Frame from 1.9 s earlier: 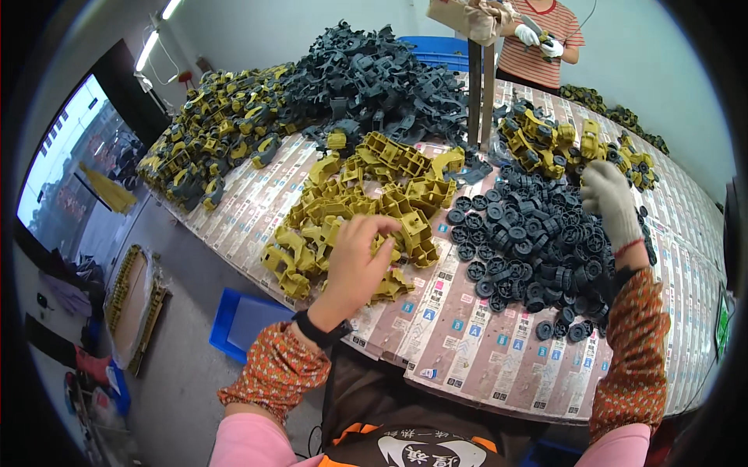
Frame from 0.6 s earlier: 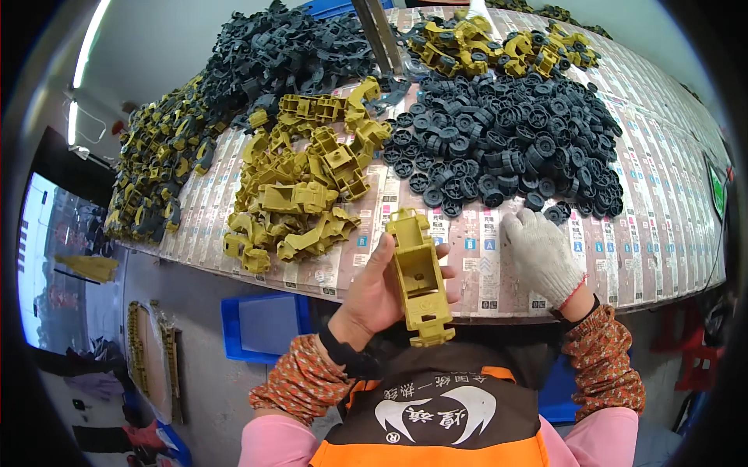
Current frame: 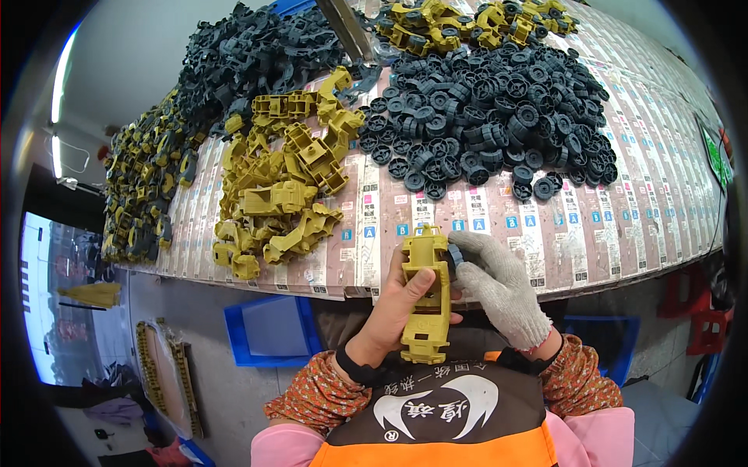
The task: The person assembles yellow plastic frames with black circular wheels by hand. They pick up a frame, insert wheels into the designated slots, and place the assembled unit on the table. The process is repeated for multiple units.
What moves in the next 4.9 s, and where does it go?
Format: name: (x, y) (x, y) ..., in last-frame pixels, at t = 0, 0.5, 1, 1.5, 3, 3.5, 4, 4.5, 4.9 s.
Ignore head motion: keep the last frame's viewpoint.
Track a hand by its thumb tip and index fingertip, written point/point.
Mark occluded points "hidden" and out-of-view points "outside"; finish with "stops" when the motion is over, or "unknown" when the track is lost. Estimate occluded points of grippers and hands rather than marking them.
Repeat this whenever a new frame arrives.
yellow plastic car frame: (425, 294) (433, 301) (448, 302) (441, 278) (413, 266) (415, 263) (449, 275) (449, 251) (416, 271)
black plastic wheel: (455, 257) (466, 261) (463, 250) (460, 238) (417, 222) (423, 229) (418, 225) (413, 222) (414, 232)
left hand: (430, 269)/(428, 246) (432, 282)/(434, 254) (464, 304)/(448, 262) (454, 262)/(440, 232) (414, 246)/(421, 239) (431, 259)/(411, 229) (465, 289)/(450, 231) (416, 257)/(407, 215) (404, 242)/(411, 228)
right hand: (463, 267)/(455, 239) (478, 269)/(465, 246) (475, 296)/(475, 257) (527, 176)/(536, 174) (469, 295)/(452, 282) (469, 313)/(461, 290) (495, 278)/(491, 240) (479, 278)/(481, 277) (484, 192)/(498, 188)

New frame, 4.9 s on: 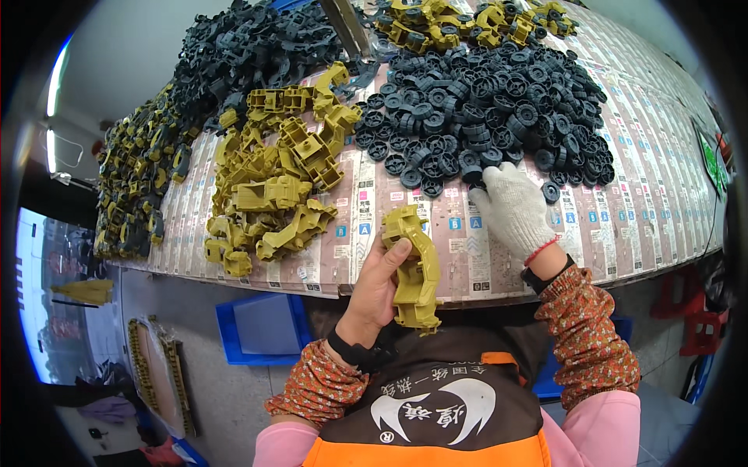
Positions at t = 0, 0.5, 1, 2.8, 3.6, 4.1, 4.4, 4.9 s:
yellow plastic car frame: (411, 270) (425, 290) (431, 291) (446, 305) (422, 287) (411, 271) (412, 273) (414, 279)
black plastic wheel: (410, 230) (411, 243) (413, 255) hidden hidden (373, 236) (376, 239) hidden
black plastic wheel: (477, 186) (451, 236) (458, 243) hidden (441, 238) (416, 221) (415, 223) hidden
black plastic wheel: (530, 206) (530, 206) (530, 206) (530, 206) (530, 209) (461, 290) (457, 291) hidden
left hand: (399, 239)/(406, 226) (431, 267)/(417, 232) (444, 275)/(416, 227) (460, 299)/(437, 248) (436, 262)/(409, 217) (421, 248)/(379, 208) (421, 250)/(378, 209) (431, 268)/(365, 230)
right hand: (480, 190)/(494, 187) (455, 246)/(457, 227) (463, 256)/(464, 231) (479, 286)/(469, 253) (534, 209)/(538, 200) (462, 299)/(459, 281) (461, 300)/(455, 279) (458, 328)/(451, 285)

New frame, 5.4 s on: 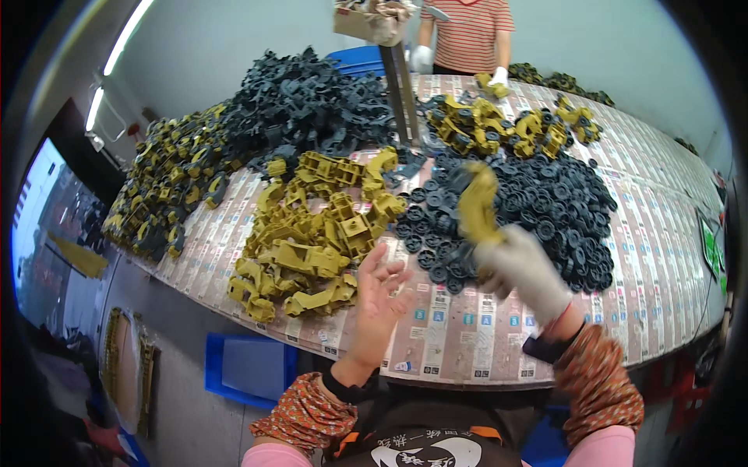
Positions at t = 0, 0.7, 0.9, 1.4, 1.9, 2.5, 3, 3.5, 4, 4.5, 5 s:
yellow plastic car frame: (480, 216) (492, 129) (492, 129) (492, 129) hidden hidden hidden hidden hidden hidden hidden
yellow plastic car frame: (383, 211) (391, 210) (393, 223) (378, 251) (421, 352) (434, 377) (445, 380) (457, 390) (461, 388) (429, 355) (438, 347)
black plastic wheel: hidden hidden hidden (477, 276) (502, 333) (463, 351) hidden hidden hidden (444, 325) (450, 314)
black plastic wheel: (558, 299) (558, 299) (558, 299) (558, 299) (558, 299) (558, 299) (558, 299) (558, 299) (558, 299) (542, 317) (523, 337)
left hand: (408, 290)/(388, 250) (383, 221)/(381, 195) (388, 231)/(387, 203) (384, 231)/(370, 211) (410, 319)/(434, 315) (420, 345)/(444, 340) (451, 365)/(450, 336) (472, 389)/(464, 349) (472, 391)/(469, 353) (432, 336)/(432, 319) (439, 335)/(442, 320)
right hand: (481, 251)/(487, 247) (522, 246)/(519, 239) (500, 264)/(498, 256) (484, 285)/(483, 279) (506, 341)/(505, 325) (473, 358)/(466, 338) (471, 371)/(474, 346) (488, 382)/(486, 363) (493, 376)/(489, 360) (547, 308)/(547, 303) (519, 347)/(520, 324)

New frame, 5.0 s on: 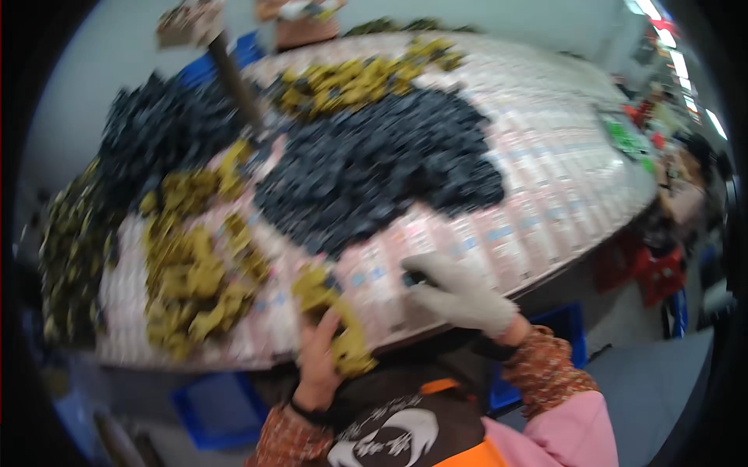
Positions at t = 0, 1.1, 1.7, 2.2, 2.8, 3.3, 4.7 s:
yellow plastic car frame: (333, 320) (353, 323) (381, 339) (339, 318) (327, 340) (351, 346) (316, 340)
black plastic wheel: (332, 284) hidden hidden (305, 315) (316, 317) (324, 319) hidden
black plastic wheel: hidden hidden hidden hidden (358, 264) (359, 302) (309, 295)
left hand: (329, 308)/(328, 292) (365, 334)/(330, 300) (384, 350)/(373, 303) (329, 319)/(325, 286) (313, 317)/(319, 300) (354, 331)/(326, 296) (307, 317)/(303, 299)
right hand: (416, 288)/(409, 265) (393, 357)/(379, 341) (395, 321)/(375, 291) (376, 318)/(377, 309) (367, 268)/(368, 260) (367, 313)/(361, 290) (351, 269)/(346, 261)

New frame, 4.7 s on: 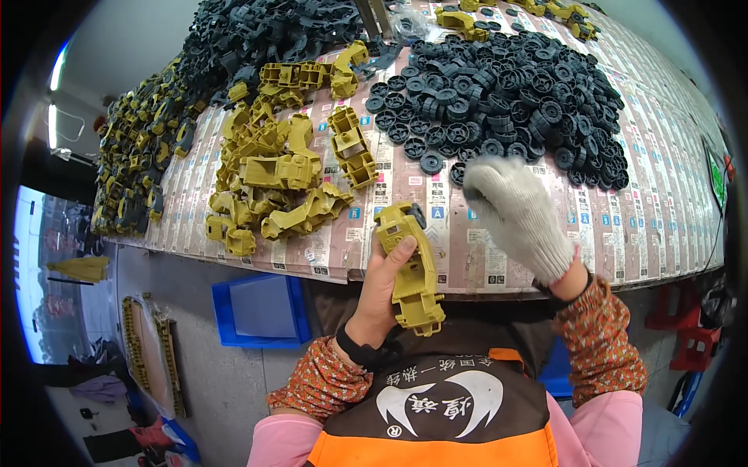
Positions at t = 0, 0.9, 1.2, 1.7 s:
yellow plastic car frame: (410, 269) (410, 259) (411, 261) (397, 185)
black plastic wheel: hidden (371, 227) (374, 242) (356, 165)
black plastic wheel: (472, 193) (454, 279) hidden hidden
left hand: (411, 240)/(407, 219) (420, 239)/(376, 201) (425, 251)/(357, 206) (396, 202)/(341, 167)
right hand: (479, 201)/(477, 190) (465, 296)/(457, 264) (461, 318)/(455, 271) (417, 236)/(430, 201)

